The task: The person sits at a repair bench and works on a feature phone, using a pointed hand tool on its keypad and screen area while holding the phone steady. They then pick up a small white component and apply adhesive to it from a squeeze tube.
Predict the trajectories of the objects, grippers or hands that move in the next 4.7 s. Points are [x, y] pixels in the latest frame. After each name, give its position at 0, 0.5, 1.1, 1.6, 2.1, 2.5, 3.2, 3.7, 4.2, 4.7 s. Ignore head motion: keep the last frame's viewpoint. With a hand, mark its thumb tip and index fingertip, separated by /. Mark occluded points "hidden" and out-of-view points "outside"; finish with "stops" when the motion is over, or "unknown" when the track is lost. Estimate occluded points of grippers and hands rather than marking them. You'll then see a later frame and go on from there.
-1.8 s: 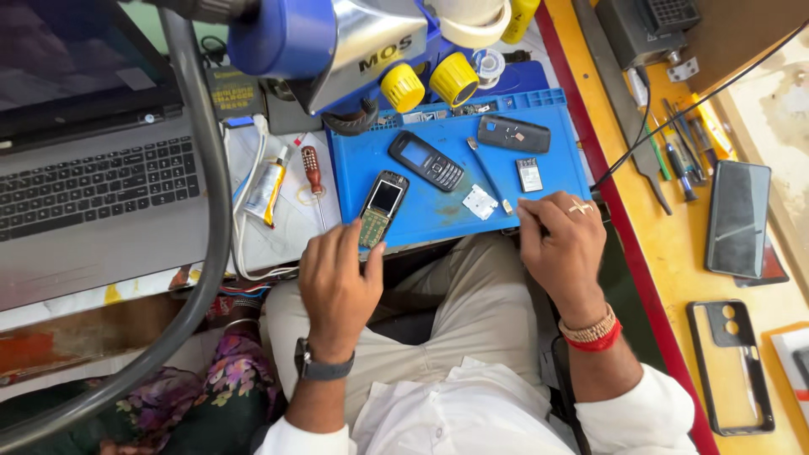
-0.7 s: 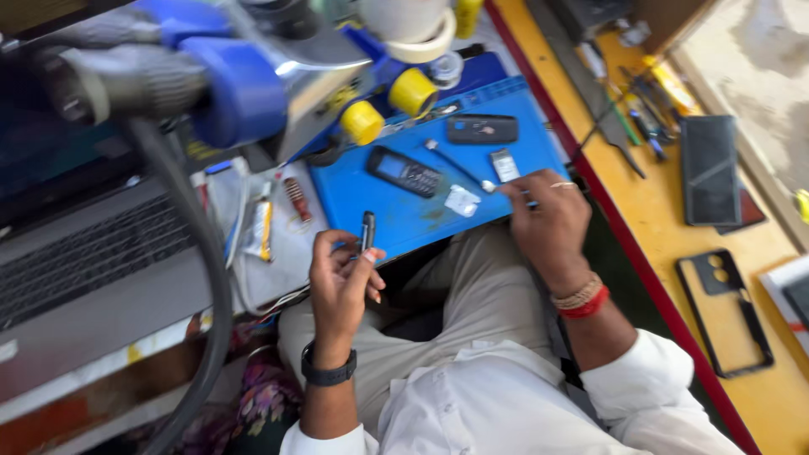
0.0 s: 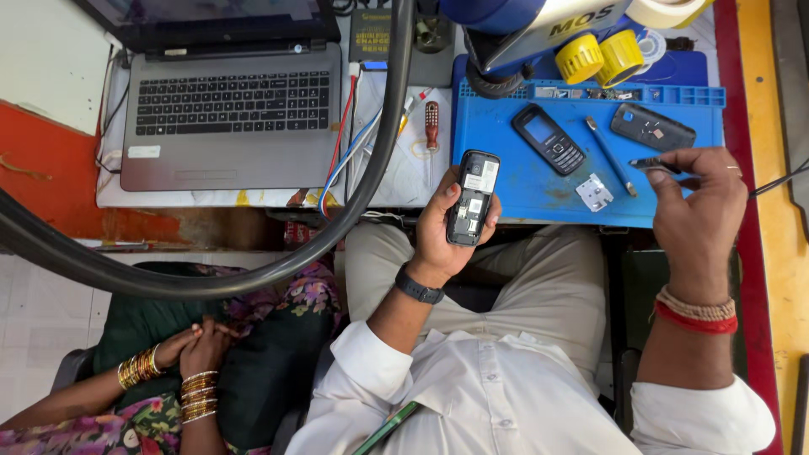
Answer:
feature phone body with exposed keypad board: [473, 197] [473, 197] [486, 209] [491, 210] [489, 216] [489, 215] [489, 216] [476, 209] [430, 200] [429, 190]
small phone battery: [650, 164] [542, 209] [508, 228] [482, 232] [482, 236] [483, 238] [481, 238] [480, 235] hidden hidden
left hand: [449, 181]/[477, 174] [452, 179]/[477, 173] [463, 194]/[491, 184] [468, 198]/[494, 186] [467, 200]/[492, 190] [466, 198]/[496, 186] [465, 199]/[491, 193] [464, 215]/[456, 177] [434, 203]/[435, 177] [432, 199]/[417, 171]
right hand: [649, 174]/[662, 170] [547, 212]/[541, 199] [520, 226]/[532, 203] [498, 233]/[499, 218] [489, 232]/[497, 212] [486, 234]/[507, 218] [489, 231]/[503, 217] [480, 261]/[501, 217] outside outside

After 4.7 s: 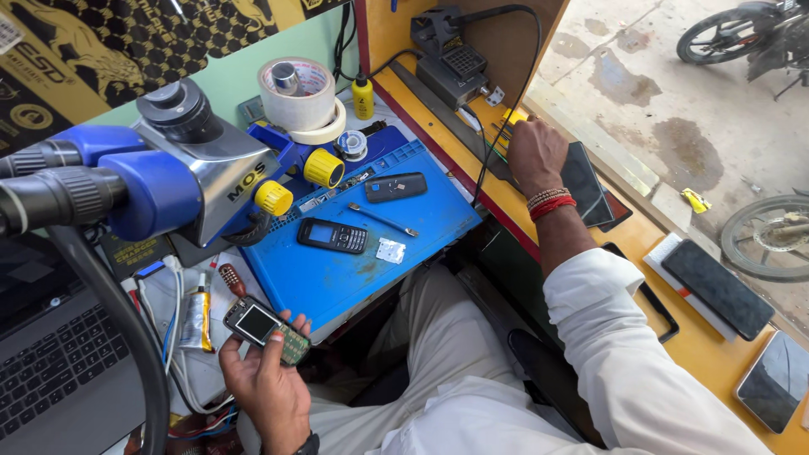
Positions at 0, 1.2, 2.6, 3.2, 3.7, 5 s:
feature phone body with exposed keypad board: [268, 331] [278, 278] [298, 274] [297, 274] [298, 274] [293, 282]
pointed metal tweezers: hidden hidden [369, 308] [367, 301] [371, 291] [365, 281]
left hand: [278, 335]/[249, 322] [294, 285]/[254, 271] [302, 284]/[269, 250] [300, 288]/[267, 249] [300, 289]/[268, 248] [270, 269]/[263, 248]
right hand: [523, 137]/[522, 139] [488, 172]/[487, 179] [344, 304]/[340, 305] [345, 300]/[340, 299] [348, 296]/[341, 297] [345, 289]/[338, 286]

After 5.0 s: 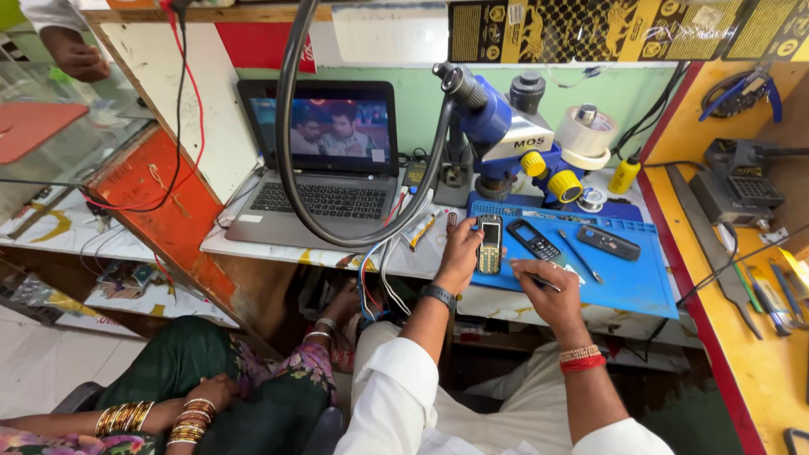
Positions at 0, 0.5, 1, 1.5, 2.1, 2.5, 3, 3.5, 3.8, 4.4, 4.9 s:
pointed metal tweezers: [537, 278] [541, 283] [538, 282] [535, 277] [554, 296] [532, 369] [523, 365] [520, 365] stops
left hand: [485, 223]/[490, 211] [485, 224]/[491, 213] [485, 227]/[491, 216] [483, 223]/[491, 212] [478, 226]/[488, 218] [483, 226]/[485, 218] [497, 238]/[483, 219] [496, 242]/[481, 219] [496, 239]/[481, 220] [480, 230]/[470, 209] [482, 230]/[471, 212]
right hand: [518, 273]/[516, 265] [518, 274]/[516, 270] [518, 277]/[519, 272] [517, 274]/[516, 267] [534, 282]/[536, 276] [517, 364]/[518, 355] [508, 362]/[509, 351] [507, 362]/[508, 352] stops

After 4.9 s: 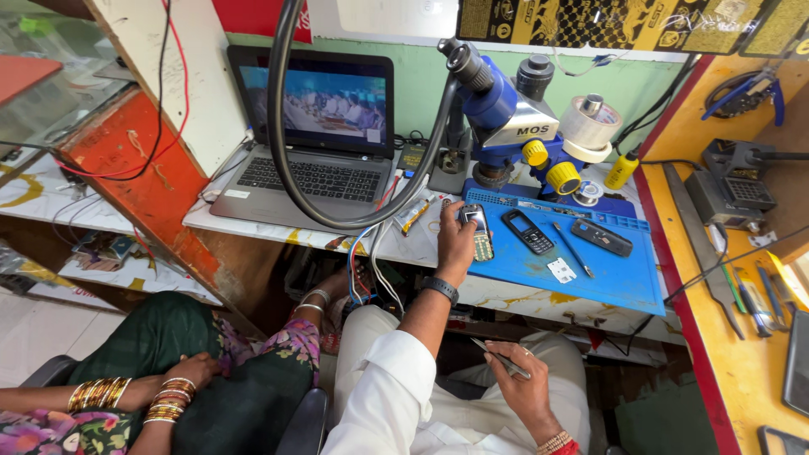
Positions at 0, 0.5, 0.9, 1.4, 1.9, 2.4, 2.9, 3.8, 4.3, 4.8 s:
pointed metal tweezers: [502, 358] [501, 359] [500, 360] [496, 362] [510, 354] [528, 344] [487, 282] [529, 280] [531, 289] [526, 286]
left hand: [476, 220]/[465, 200] [477, 219]/[465, 200] [477, 220]/[465, 202] [476, 217]/[463, 203] [471, 219]/[464, 212] [468, 228]/[470, 209] [464, 217]/[470, 211] [486, 238]/[475, 208] [494, 247]/[487, 209] [494, 247]/[489, 211]
right hand: [490, 356]/[491, 346] [491, 356]/[491, 346] [488, 358]/[489, 348] [483, 358]/[487, 353] [487, 360]/[488, 356] [508, 332]/[511, 327] [473, 265]/[478, 243] [509, 263]/[513, 252] [509, 267]/[510, 261] [504, 270]/[506, 265]

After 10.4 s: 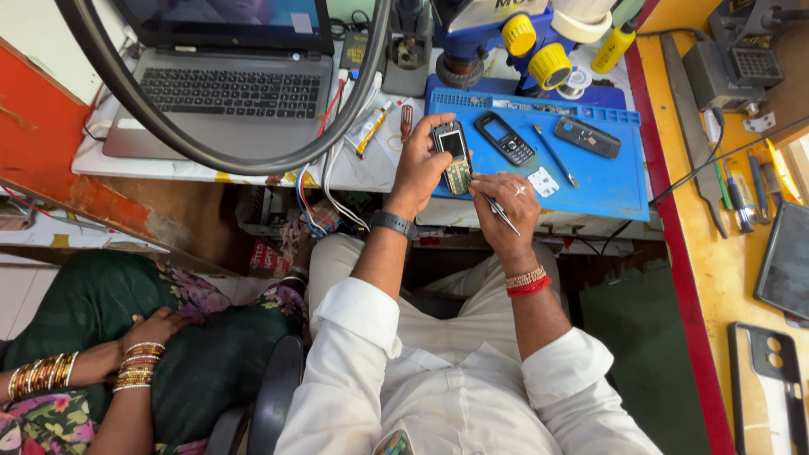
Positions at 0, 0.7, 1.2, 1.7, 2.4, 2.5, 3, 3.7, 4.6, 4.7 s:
feature phone body with exposed keypad board: [453, 158] [453, 158] [453, 155] [451, 153] [450, 151] [450, 150] [452, 152] [450, 149] [434, 161] [433, 161]
pointed metal tweezers: [496, 209] [504, 209] [499, 289] [501, 293] [488, 289] [484, 286] [486, 288] [484, 290] [460, 299] [459, 300]
left hand: [448, 159]/[454, 118] [450, 159]/[454, 116] [454, 146]/[450, 113] [443, 128]/[446, 111] [438, 127]/[443, 110] [440, 125]/[444, 109] [439, 126]/[445, 111] [455, 144]/[443, 113] [421, 143]/[427, 126] [422, 144]/[427, 128]
right hand: [471, 188]/[476, 186] [478, 185]/[482, 183] [471, 276]/[473, 270] [469, 287]/[471, 279] [461, 288]/[463, 280] [458, 285]/[461, 277] [459, 289]/[462, 280] [457, 291]/[459, 283] [445, 303]/[446, 295] [443, 304]/[444, 297]

